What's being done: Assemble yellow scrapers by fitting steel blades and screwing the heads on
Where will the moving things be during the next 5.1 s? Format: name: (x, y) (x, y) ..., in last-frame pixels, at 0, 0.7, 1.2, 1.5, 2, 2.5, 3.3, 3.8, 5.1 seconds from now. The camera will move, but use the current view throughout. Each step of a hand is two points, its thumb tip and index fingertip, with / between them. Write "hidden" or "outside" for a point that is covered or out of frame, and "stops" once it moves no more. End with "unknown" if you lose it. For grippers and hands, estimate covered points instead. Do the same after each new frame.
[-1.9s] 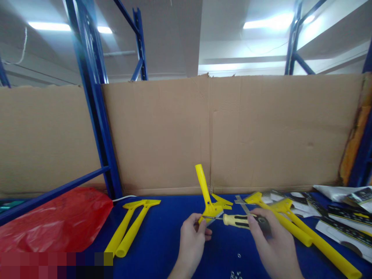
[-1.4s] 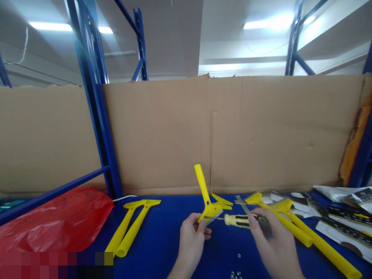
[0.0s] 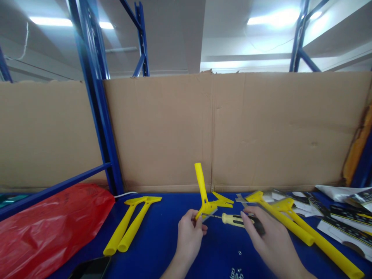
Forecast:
right hand: (243, 215)/(243, 213) (244, 212)/(242, 210) (241, 221)/(239, 210) (243, 216)/(241, 205) (243, 213)/(241, 206) (243, 212)/(241, 204) (243, 220)/(240, 202) (240, 219)/(237, 207) (241, 222)/(239, 206)

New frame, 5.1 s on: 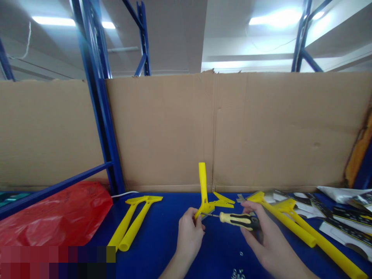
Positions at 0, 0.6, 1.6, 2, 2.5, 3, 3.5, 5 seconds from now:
yellow and black screwdriver: (234, 220) (233, 221) (231, 225) (231, 227) (231, 227) (230, 228) (230, 229) (232, 223)
right hand: (242, 222)/(241, 207) (243, 226)/(238, 208) (238, 229)/(235, 225) (235, 226)/(235, 231) (236, 231)/(232, 224) (234, 234)/(227, 227) (235, 235)/(227, 227) (241, 224)/(238, 207)

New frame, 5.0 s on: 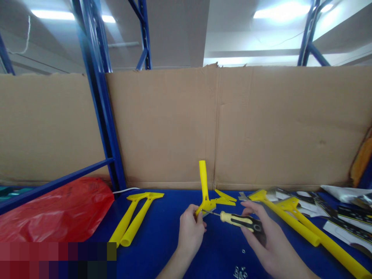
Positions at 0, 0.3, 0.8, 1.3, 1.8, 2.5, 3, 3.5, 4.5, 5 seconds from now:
right hand: (244, 222)/(241, 205) (244, 218)/(240, 205) (244, 218)/(241, 201) (246, 223)/(241, 204) (247, 220)/(246, 199) (245, 218)/(241, 205) (245, 224)/(242, 204) (244, 218)/(241, 206) (241, 220)/(237, 224) (242, 214)/(238, 221)

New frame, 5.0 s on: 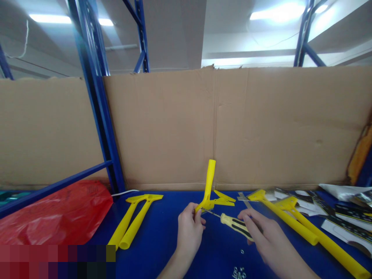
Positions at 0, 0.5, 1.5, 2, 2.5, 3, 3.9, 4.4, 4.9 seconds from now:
yellow scraper with steel blade: (208, 195) (202, 192) (199, 189) (202, 190) (205, 192) (222, 202) (218, 198) (222, 196) (218, 193)
yellow and black screwdriver: (234, 223) (227, 229) (239, 219) (241, 225) (237, 227) (238, 231) (238, 231) (238, 232) (238, 234)
left hand: (200, 209)/(203, 210) (197, 206)/(200, 207) (197, 203)/(198, 203) (200, 203)/(199, 204) (204, 203)/(202, 205) (217, 215)/(217, 218) (217, 210)/(212, 211) (219, 208)/(215, 210) (215, 206)/(211, 208)
right hand: (241, 214)/(237, 222) (227, 233)/(225, 228) (244, 222)/(239, 220) (248, 228)/(244, 230) (240, 221)/(237, 218) (231, 227)/(228, 221) (233, 227)/(228, 223) (236, 233)/(234, 237) (250, 251)/(239, 252)

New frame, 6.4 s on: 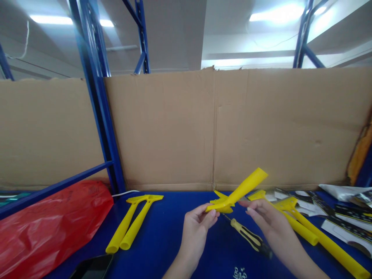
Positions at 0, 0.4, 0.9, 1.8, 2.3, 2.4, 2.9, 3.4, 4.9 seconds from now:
yellow scraper with steel blade: (235, 197) (241, 201) (231, 228) (238, 244) (242, 247) (243, 247) (241, 249) (245, 246) (203, 203)
left hand: (218, 209)/(215, 204) (215, 205)/(215, 206) (211, 208)/(209, 202) (228, 216)/(222, 211) (233, 235)/(236, 221) (233, 235)/(236, 222) (224, 234)/(239, 226) (220, 234)/(238, 225) (218, 219)/(215, 216)
right hand: (246, 205)/(249, 213) (253, 203)/(249, 201) (248, 206)/(246, 210) (238, 218)/(242, 212) (240, 221)/(241, 212) (241, 222)/(242, 212) (240, 222)/(235, 214) (240, 215)/(235, 213) (249, 261)/(243, 265)

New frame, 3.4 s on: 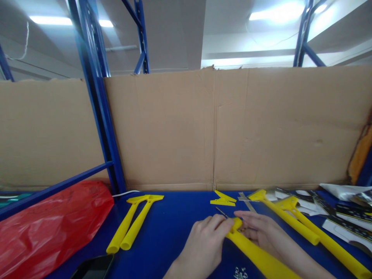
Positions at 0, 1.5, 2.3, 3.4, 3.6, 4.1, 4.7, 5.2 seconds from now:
yellow scraper with steel blade: (246, 246) (204, 203) (219, 210) (220, 212) (221, 212) (219, 212) (207, 204) (190, 197)
yellow and black screwdriver: (245, 231) (245, 231) (245, 231) (245, 231) (245, 231) (245, 231) (241, 229) (241, 220)
left hand: (221, 234)/(239, 225) (219, 219)/(216, 216) (235, 235)/(233, 227) (236, 236)/(235, 228) (237, 236)/(234, 227) (237, 235)/(233, 228) (224, 221)/(220, 217) (205, 209)/(203, 207)
right hand: (241, 215)/(236, 213) (251, 261)/(244, 266) (233, 224)/(232, 234) (235, 225)/(234, 234) (235, 224)/(236, 227) (232, 227)/(234, 230) (242, 221)/(240, 217) (247, 219)/(244, 218)

